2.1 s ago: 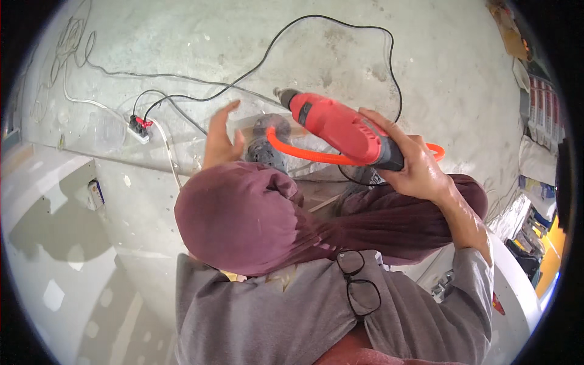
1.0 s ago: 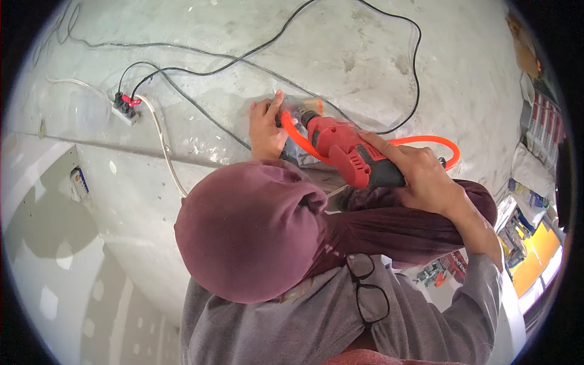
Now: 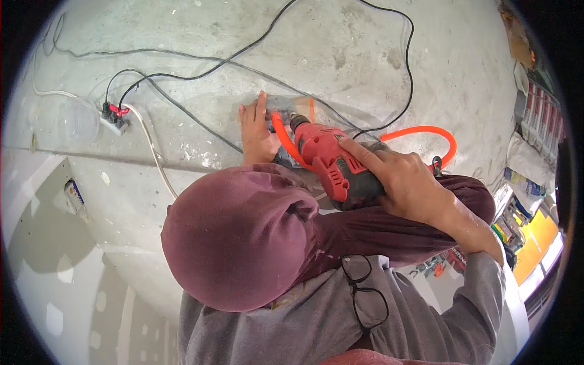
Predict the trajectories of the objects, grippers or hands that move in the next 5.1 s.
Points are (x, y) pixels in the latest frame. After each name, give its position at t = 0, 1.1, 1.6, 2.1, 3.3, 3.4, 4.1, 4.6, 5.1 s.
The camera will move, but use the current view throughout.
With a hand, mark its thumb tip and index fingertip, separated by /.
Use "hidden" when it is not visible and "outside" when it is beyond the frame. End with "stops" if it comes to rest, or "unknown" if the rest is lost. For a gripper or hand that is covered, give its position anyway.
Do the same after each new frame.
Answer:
red corded electric drill: (334, 161) (328, 165) (329, 170) (329, 169) (325, 158) (325, 158) (321, 154) stops
right hand: (378, 192)/(347, 137) (374, 189)/(342, 151) (373, 196)/(341, 155) (369, 195)/(341, 157) (364, 197)/(336, 137) (369, 192)/(334, 137) (360, 190)/(335, 134) (370, 186)/(333, 134) (367, 181)/(335, 134)

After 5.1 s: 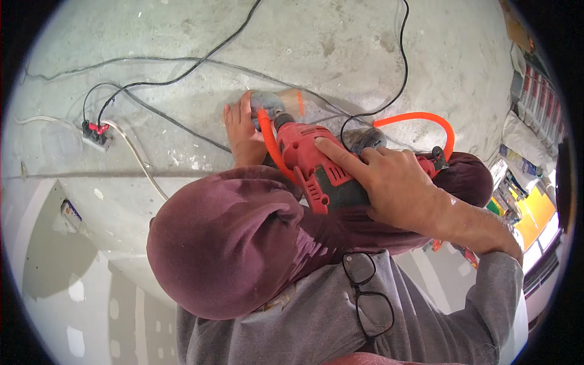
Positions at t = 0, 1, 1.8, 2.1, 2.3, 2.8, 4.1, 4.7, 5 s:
right hand: (363, 187)/(328, 141) (362, 187)/(330, 139) (360, 192)/(323, 142) (357, 197)/(323, 144) (356, 198)/(323, 144) (359, 190)/(327, 143) (354, 202)/(323, 146) (354, 193)/(324, 152) (353, 194)/(323, 153)

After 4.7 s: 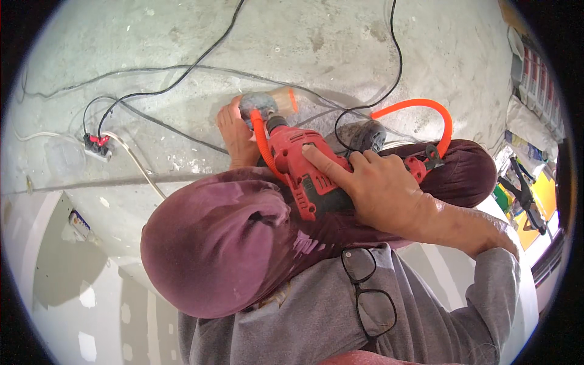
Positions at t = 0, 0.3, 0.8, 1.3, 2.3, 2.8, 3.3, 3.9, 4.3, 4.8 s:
red corded electric drill: (305, 166) (306, 166) (306, 167) (306, 168) (313, 169) (309, 177) (309, 178) (311, 181) (311, 178) (310, 163)
orange corrugated conduit with round metal junction box: (259, 131) (260, 131) (260, 131) (259, 131) (254, 131) (255, 130) (253, 128) (250, 126) (241, 122) (226, 102)
left hand: (266, 118)/(243, 95) (265, 118)/(243, 96) (266, 118)/(243, 96) (264, 117)/(242, 96) (259, 114)/(239, 94) (260, 110)/(240, 94) (258, 114)/(239, 95) (260, 110)/(237, 95) (251, 104)/(228, 93) (238, 95)/(213, 89)
right hand: (350, 188)/(315, 148) (349, 188)/(315, 149) (349, 188)/(315, 151) (348, 189)/(315, 152) (346, 191)/(323, 149) (344, 196)/(317, 164) (345, 197)/(320, 166) (342, 194)/(322, 168) (344, 191)/(326, 168) (336, 174)/(317, 155)

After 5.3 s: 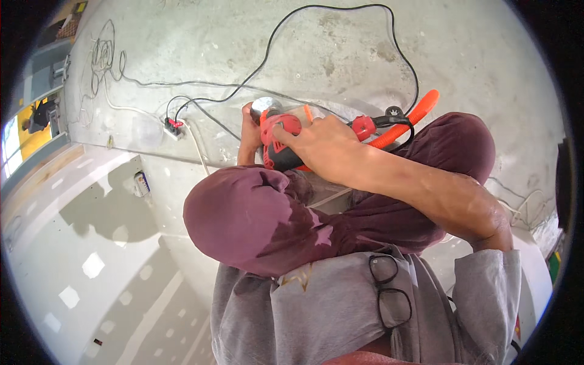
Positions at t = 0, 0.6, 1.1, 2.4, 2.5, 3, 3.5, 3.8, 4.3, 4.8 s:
red corded electric drill: (285, 139) (287, 130) (282, 136) (274, 132) (273, 130) (273, 126) (271, 129) (272, 129) (269, 126) (280, 129)
orange corrugated conduit with round metal junction box: (263, 115) (268, 109) (273, 127) (283, 130) (281, 129) (278, 128) (279, 128) (280, 129) (279, 128) (284, 130)
left hand: (273, 112)/(259, 103) (266, 108)/(263, 101) (263, 103)/(268, 104) (268, 107)/(274, 110) stops
right hand: (309, 153)/(290, 133) (310, 151)/(288, 129) (316, 162)/(284, 126) (305, 157)/(275, 117) (303, 157)/(274, 116) (299, 164)/(276, 111) (297, 165)/(271, 112) (297, 164)/(272, 112) (293, 162)/(269, 110) (320, 150)/(279, 111)

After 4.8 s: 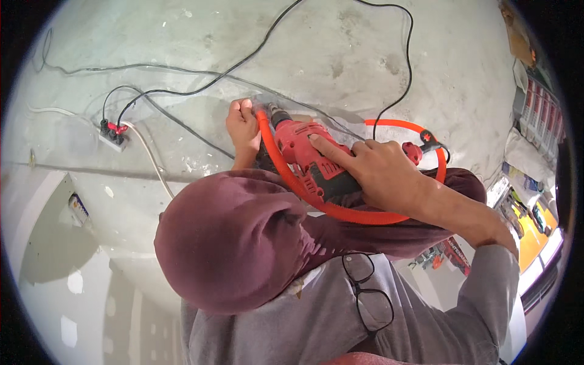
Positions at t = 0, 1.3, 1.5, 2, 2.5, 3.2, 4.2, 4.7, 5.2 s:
right hand: (358, 184)/(318, 137) (337, 196)/(319, 139) (341, 190)/(319, 142) (344, 187)/(319, 141) (344, 188)/(320, 137) (348, 186)/(319, 137) stops

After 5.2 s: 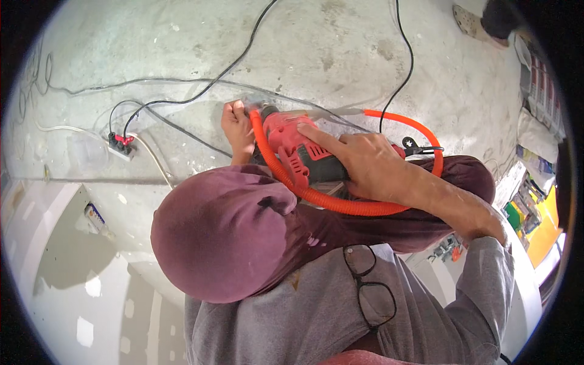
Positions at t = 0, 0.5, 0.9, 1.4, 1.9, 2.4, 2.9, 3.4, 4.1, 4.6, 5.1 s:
red corded electric drill: (299, 147) (298, 146) (299, 145) (298, 144) (296, 143) (298, 144) (300, 147) (299, 146) (296, 146) (293, 152) (287, 149)
orange corrugated conduit with round metal junction box: (258, 131) (258, 131) (259, 131) (258, 131) (256, 131) (257, 131) (259, 131) (258, 130) (255, 131) (242, 132) (256, 135)
left hand: (239, 101)/(246, 107) (239, 101)/(245, 108) (240, 101)/(245, 107) (240, 101)/(245, 107) (239, 101)/(245, 107) (239, 101)/(245, 107) (239, 101)/(245, 107) (239, 101)/(245, 106) (236, 100)/(242, 106) (225, 108)/(231, 113) (230, 111)/(237, 116)
right hand: (348, 177)/(307, 126) (346, 174)/(306, 124) (344, 175)/(306, 124) (345, 176)/(307, 122) (343, 177)/(306, 121) (344, 178)/(305, 124) (347, 174)/(306, 125) (346, 177)/(306, 125) (341, 170)/(303, 118) (322, 175)/(290, 131) (343, 176)/(292, 127)

